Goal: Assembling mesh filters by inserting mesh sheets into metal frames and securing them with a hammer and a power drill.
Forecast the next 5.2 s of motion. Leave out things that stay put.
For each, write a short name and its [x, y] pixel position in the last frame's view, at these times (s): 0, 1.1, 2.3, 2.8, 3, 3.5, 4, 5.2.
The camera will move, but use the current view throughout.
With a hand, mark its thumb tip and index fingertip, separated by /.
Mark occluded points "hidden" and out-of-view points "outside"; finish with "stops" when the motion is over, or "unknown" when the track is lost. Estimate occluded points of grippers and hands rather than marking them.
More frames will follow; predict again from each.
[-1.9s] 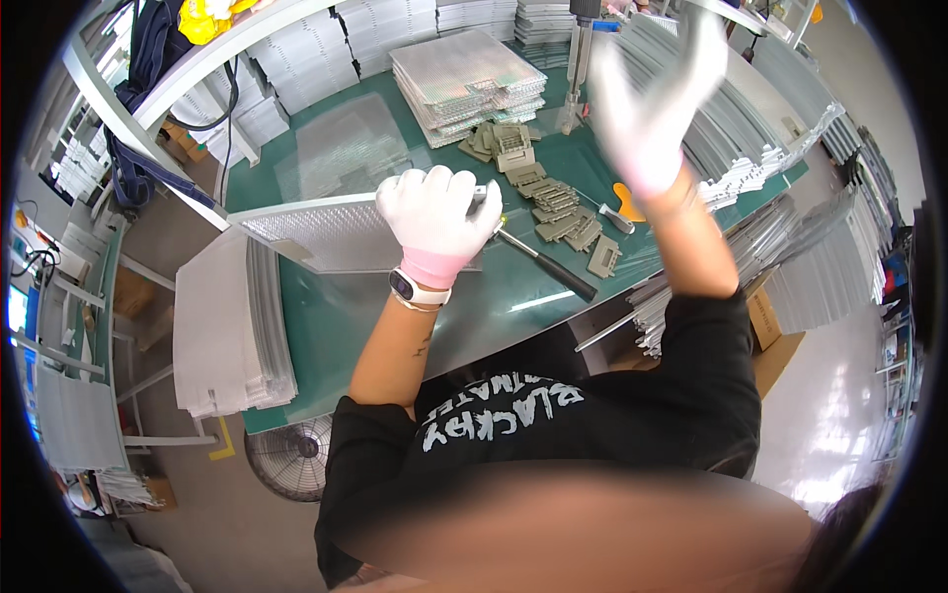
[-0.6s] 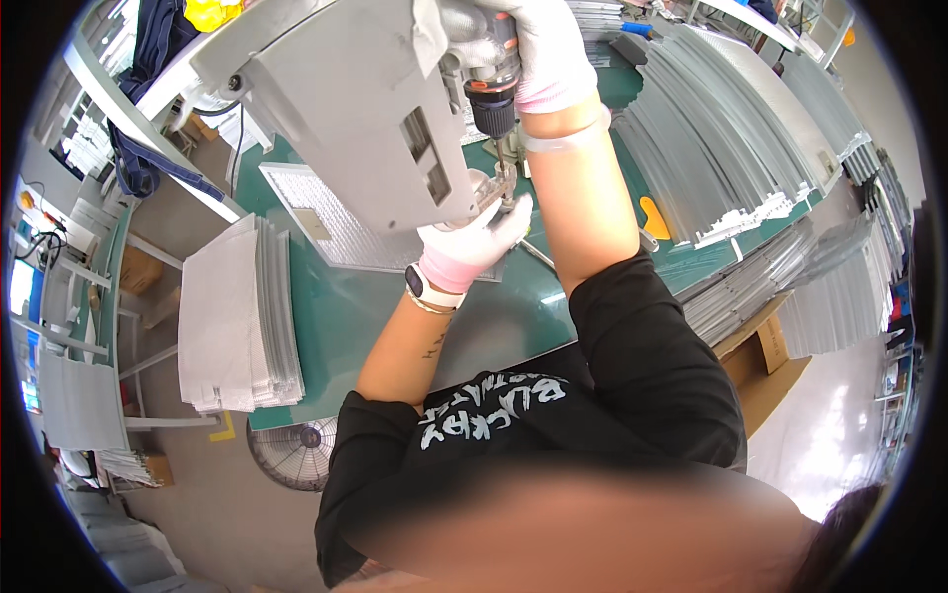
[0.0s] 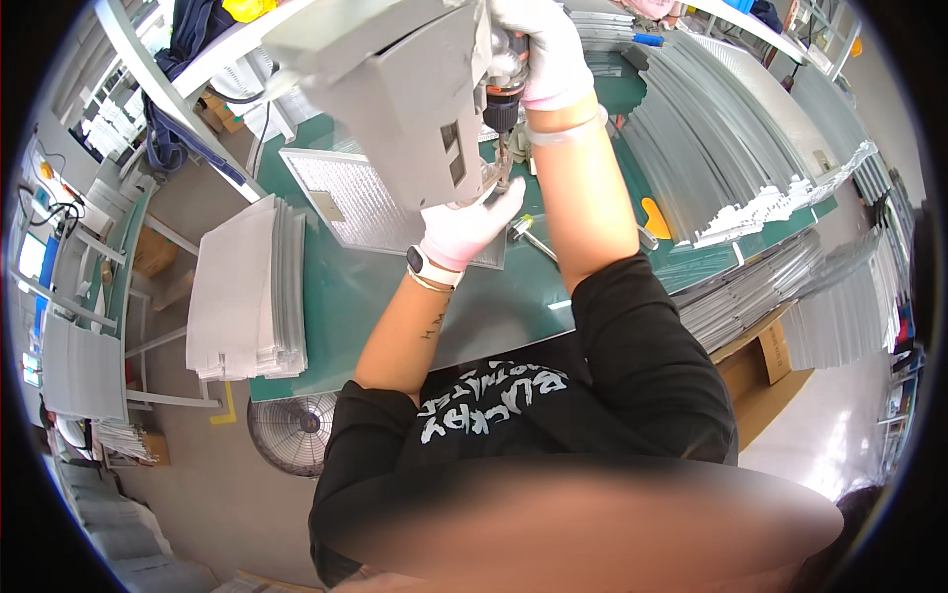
metal-framed mesh filter: [367, 215] [482, 348] [513, 361] [498, 354] [456, 331] [430, 282] stops
orange power drill with screw feeder: [496, 59] [524, 119] [516, 210] [537, 160] [598, 84] [708, 50] outside outside
black-handled hammer: [541, 248] [541, 248] [541, 248] [541, 248] [541, 248] [541, 248] [547, 250] [459, 182]
left hand: [516, 187]/[506, 177] [456, 329]/[442, 319] [490, 352]/[486, 328] [478, 342]/[465, 321] [440, 280]/[420, 278] [377, 257]/[376, 247] [385, 384]/[399, 396] [399, 389]/[388, 359]
right hand: outside [520, 26]/[492, 41] [473, 231]/[449, 188] [523, 120]/[483, 131] [602, 3]/[585, 7] [702, 19]/outside [570, 274]/[568, 244] [469, 212]/[462, 178]

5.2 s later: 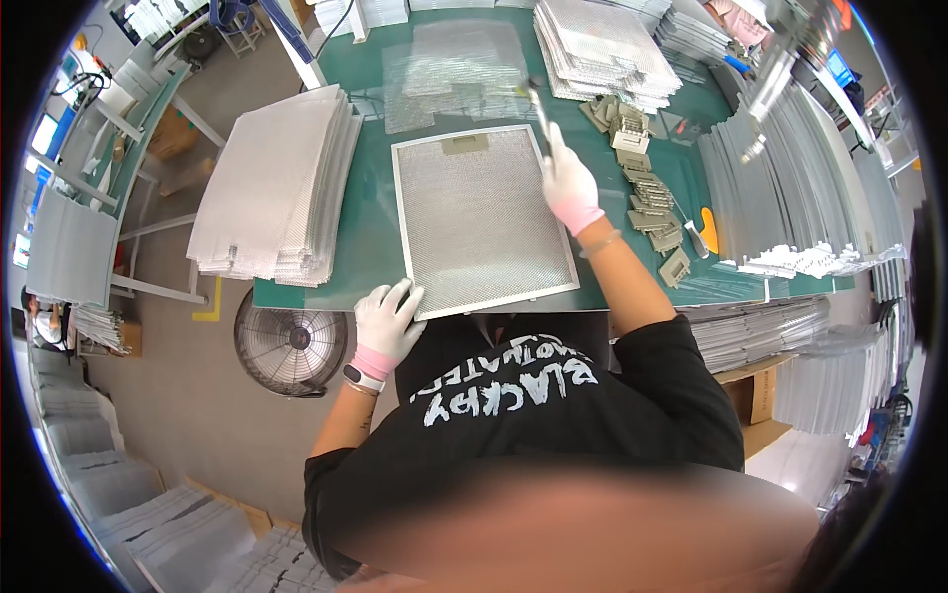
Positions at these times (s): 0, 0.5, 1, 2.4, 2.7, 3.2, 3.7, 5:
metal-framed mesh filter: [481, 222] [484, 219] [514, 234] [437, 143] [445, 155] [495, 178] [768, 210] hidden
black-handled hammer: [545, 129] [559, 142] [642, 167] [729, 157] [814, 187] [650, 199] stops
notched mesh sheet: [256, 185] [256, 185] [256, 185] [256, 185] [256, 185] [256, 185] [274, 164] [507, 208]
left hand: [419, 324]/[419, 289] [416, 316]/[425, 282] [465, 246]/[464, 221] [570, 189]/[575, 156] [582, 185]/[577, 105] [416, 250]/[464, 246] [280, 227]/[246, 203] [520, 320]/[507, 282]
right hand: [545, 162]/[549, 126] [565, 162]/[562, 133] [636, 213]/[644, 176] [717, 236]/[726, 172] [752, 252]/[768, 185] [616, 251]/[644, 201] [821, 330]/[823, 317] [626, 259]/[632, 235]

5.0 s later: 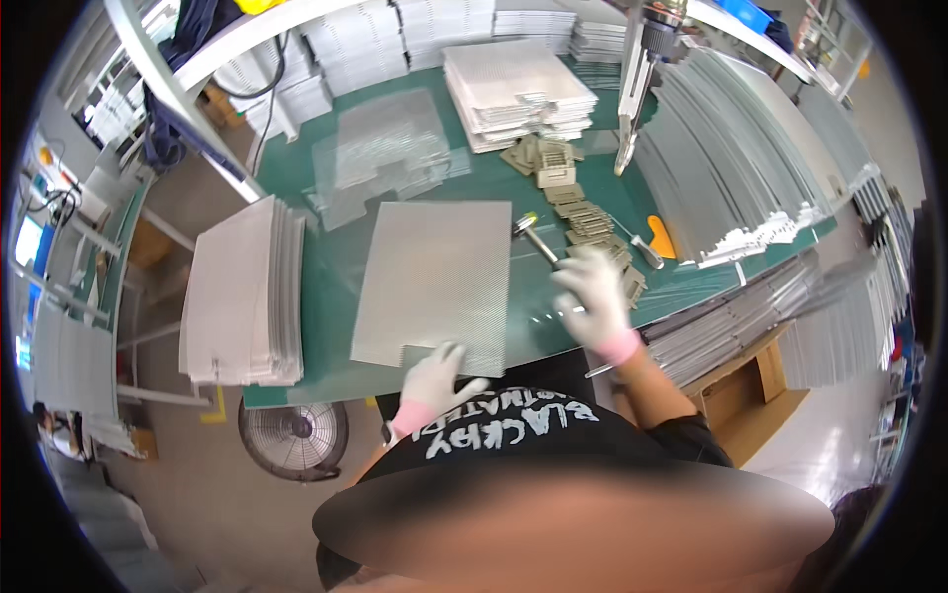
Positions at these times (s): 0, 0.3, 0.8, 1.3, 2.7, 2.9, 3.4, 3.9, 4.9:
thin notched mesh sheet: [385, 145] [385, 145] [370, 143] [407, 227] [414, 282] [414, 283] [416, 281] [416, 280] [415, 265]
shiny notched mesh sheet: [514, 77] [514, 77] [514, 77] [514, 77] [514, 77] [514, 77] [514, 77] [514, 77] [482, 73]
left hand: [479, 382]/[460, 349] [416, 259]/[400, 247] [304, 157]/[297, 151] [319, 280]/[322, 260] [390, 331]/[361, 304] [392, 331]/[364, 306] [391, 331]/[363, 304] [393, 329]/[363, 301] [388, 306]/[352, 272]
right hand: [563, 300]/[561, 275] [484, 323]/[465, 300] [479, 316]/[458, 294] [525, 252]/[495, 236] [479, 282]/[482, 247] [479, 282]/[481, 249] [480, 283]/[482, 251] [484, 281]/[487, 254] [501, 92]/[551, 64]

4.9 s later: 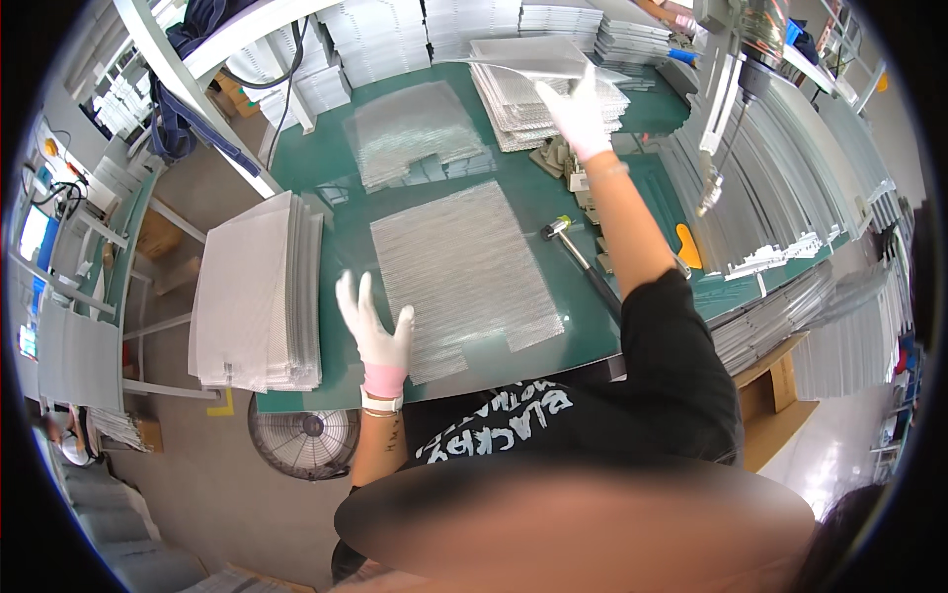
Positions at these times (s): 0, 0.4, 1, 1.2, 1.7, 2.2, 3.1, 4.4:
shiny notched mesh sheet: [521, 68] [391, 214] [452, 271] [454, 277] [456, 279] [464, 280] [468, 311] [468, 311]
gray-green plastic latch: hidden hidden hidden hidden hidden [602, 213] [506, 399] [505, 396]
left hand: [414, 309]/[376, 273] [439, 310]/[418, 279] [437, 345]/[395, 308] [440, 345]/[399, 310] [438, 341]/[398, 306] [439, 352]/[412, 309] [467, 400]/[480, 398] [488, 401]/[501, 394]
right hand: [537, 89]/[588, 62] [493, 338]/[519, 253] [536, 314]/[552, 253] [532, 315]/[546, 260] [529, 310]/[539, 274] [600, 215]/[599, 211] [512, 399]/[501, 391] [532, 377]/[526, 382]

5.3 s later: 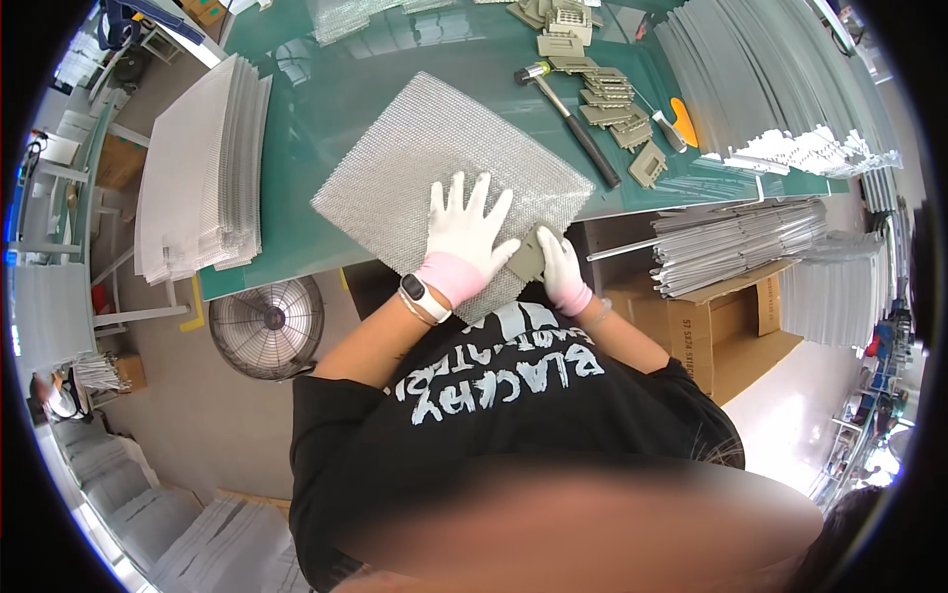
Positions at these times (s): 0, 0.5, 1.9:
shiny notched mesh sheet: [444, 178] [449, 189] [448, 124]
gray-green plastic latch: [529, 258] [529, 272] [460, 192]
left hand: [515, 243]/[509, 191] [509, 256]/[507, 207] [458, 177]/[476, 143]
right hand: [537, 232]/[526, 242] [528, 244]/[519, 248] [541, 258]/[536, 241]

